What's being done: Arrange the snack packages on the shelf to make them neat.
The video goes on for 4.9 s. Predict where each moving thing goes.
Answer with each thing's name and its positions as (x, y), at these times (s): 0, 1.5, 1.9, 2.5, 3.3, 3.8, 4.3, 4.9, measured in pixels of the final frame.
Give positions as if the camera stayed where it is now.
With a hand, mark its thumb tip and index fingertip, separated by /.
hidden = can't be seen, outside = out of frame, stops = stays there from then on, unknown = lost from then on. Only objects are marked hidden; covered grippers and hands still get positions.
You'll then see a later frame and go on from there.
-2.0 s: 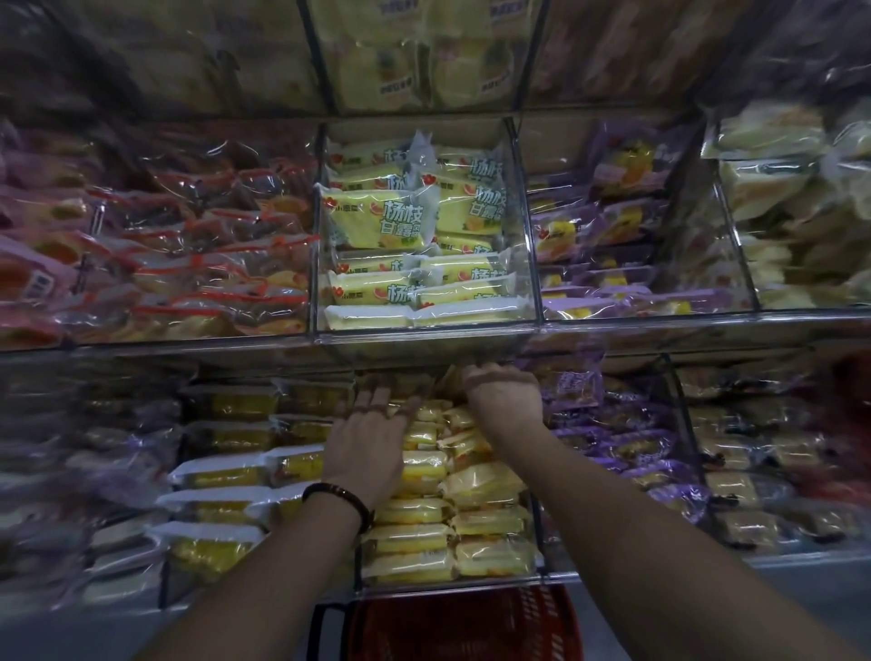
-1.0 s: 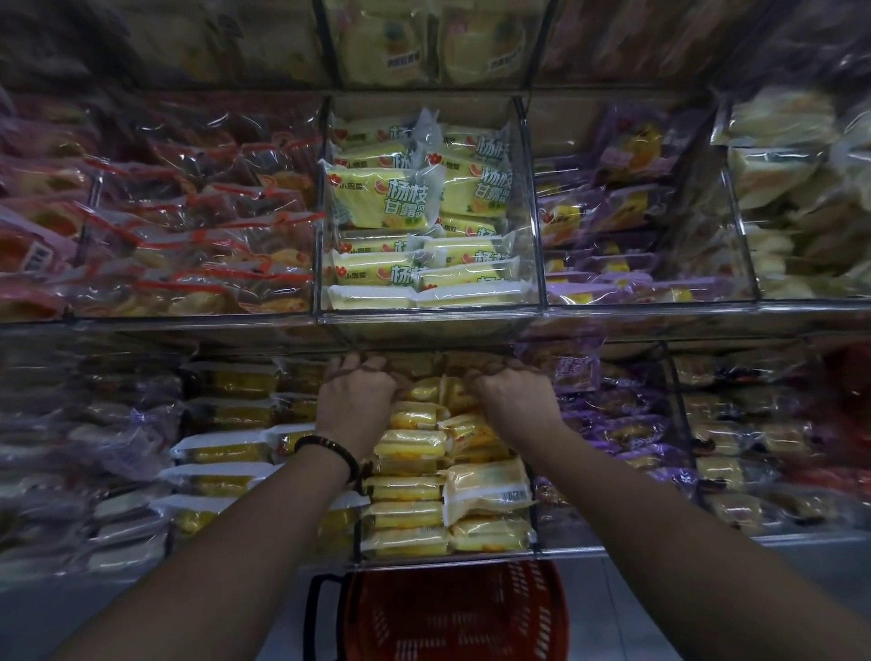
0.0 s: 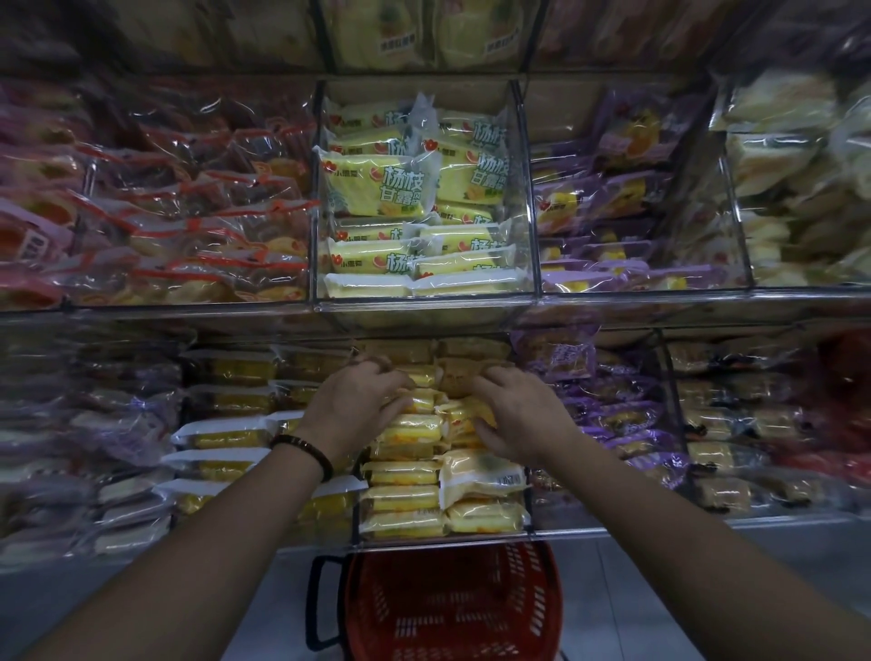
yellow snack packet: (480, 476) (472, 482) (472, 449) (467, 424) (480, 426) stops
left hand: (408, 399)/(409, 386) (420, 455)/(429, 413) (401, 442)/(418, 414) (401, 446)/(420, 417) (550, 435)/(554, 422) (555, 413)/(563, 380) (551, 394)/(561, 374) (551, 393)/(566, 392)
right hand: (478, 423)/(475, 390) (495, 494)/(493, 466) (494, 465)/(479, 443) (477, 453)/(461, 428) (638, 431)/(636, 407) (612, 404)/(603, 380) (611, 397)/(600, 382) (626, 387)/(609, 369)

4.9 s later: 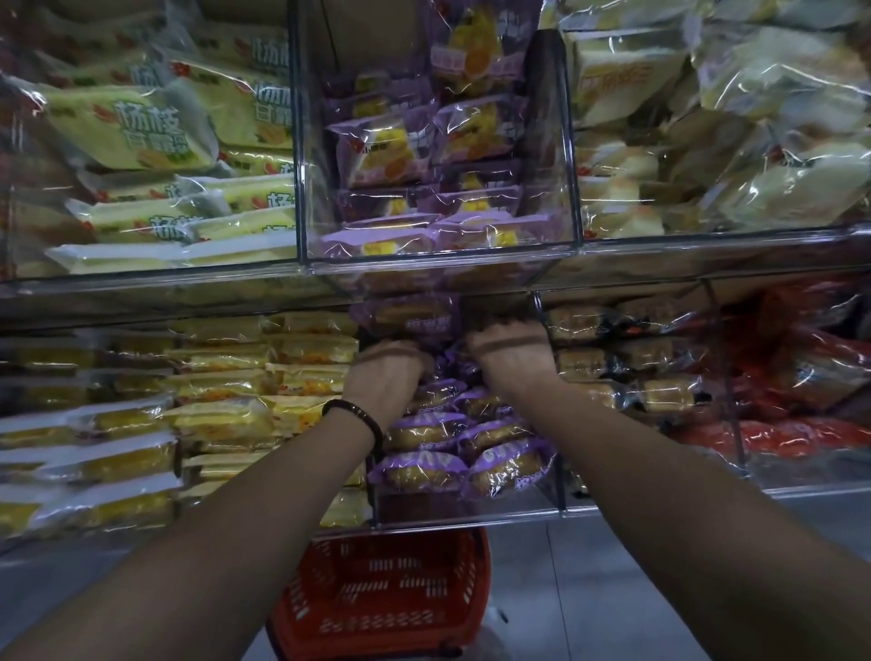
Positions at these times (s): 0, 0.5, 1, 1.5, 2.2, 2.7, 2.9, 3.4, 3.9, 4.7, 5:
left hand: (405, 371)/(428, 369) (414, 371)/(429, 351) (413, 396)/(437, 370) (400, 385)/(439, 369) (420, 442)/(438, 405) (398, 433)/(435, 407) (397, 430)/(430, 411) (409, 434)/(437, 409) (427, 491)/(450, 467) (415, 479)/(442, 439) (401, 485)/(410, 448)
right hand: (496, 361)/(480, 341) (497, 369)/(484, 335) (491, 398)/(482, 385) (503, 395)/(487, 373) (491, 454)/(485, 425) (512, 435)/(502, 417) (516, 430)/(503, 408) (490, 428)/(490, 391) (522, 498)/(503, 469) (484, 471)/(494, 427) (414, 340)/(454, 329)

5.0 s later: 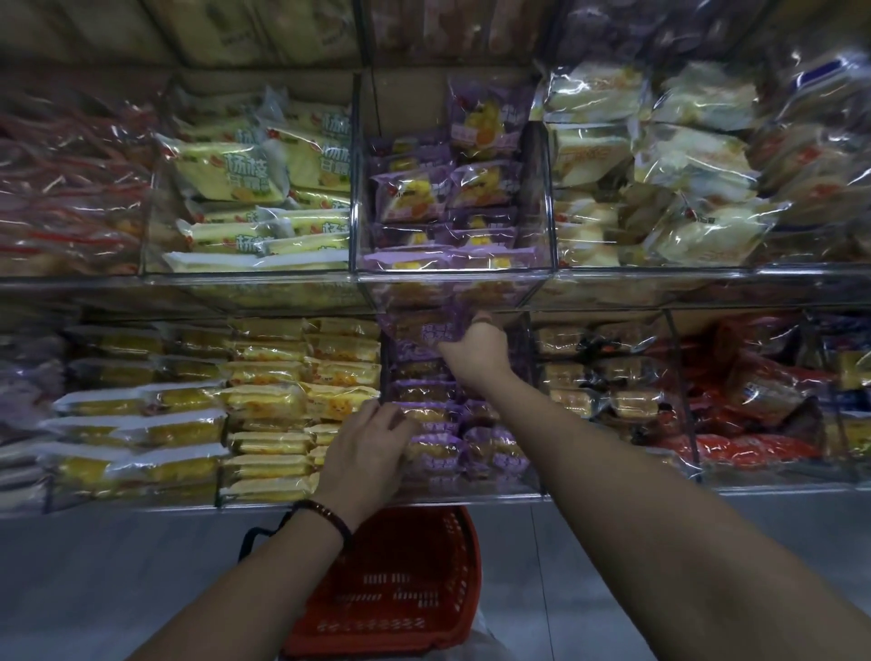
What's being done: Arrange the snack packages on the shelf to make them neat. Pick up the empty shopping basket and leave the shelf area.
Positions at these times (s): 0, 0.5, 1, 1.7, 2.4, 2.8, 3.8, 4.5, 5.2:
red shopping basket: (381, 578) (381, 578) (381, 578) (381, 578) (381, 578) (381, 578) (381, 578) (405, 598) outside
purple snack packet: (425, 328) (444, 354) (425, 471) (425, 475) (425, 478) (425, 478) (425, 478) hidden hidden
left hand: (409, 458)/(418, 428) (386, 416)/(364, 359) (386, 482)/(399, 462) (398, 467)/(405, 456) (381, 481)/(382, 479) (319, 538)/(323, 536) (264, 563)/(277, 548) (357, 545)/(368, 518) (546, 587)/(544, 561)
right hand: (427, 341)/(458, 336) (455, 365)/(462, 354) (436, 476)/(446, 455) (453, 473)/(444, 468) (464, 493)/(463, 483) (387, 544)/(382, 550) outside (358, 658)/outside outside

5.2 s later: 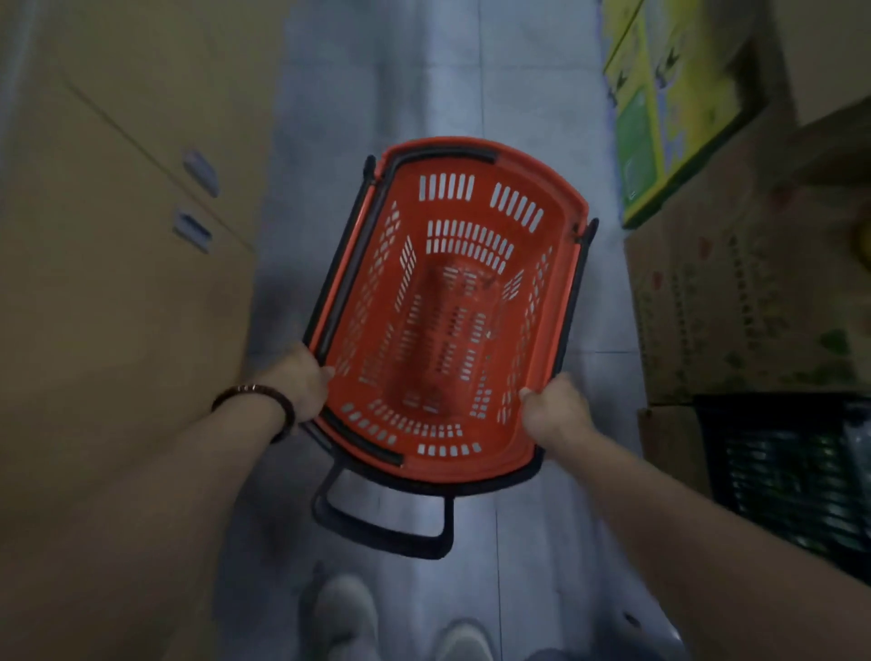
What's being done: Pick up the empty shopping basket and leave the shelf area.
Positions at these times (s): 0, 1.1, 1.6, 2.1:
red shopping basket: (446, 316) outside outside outside
right hand: (529, 391)/(550, 390) outside outside outside

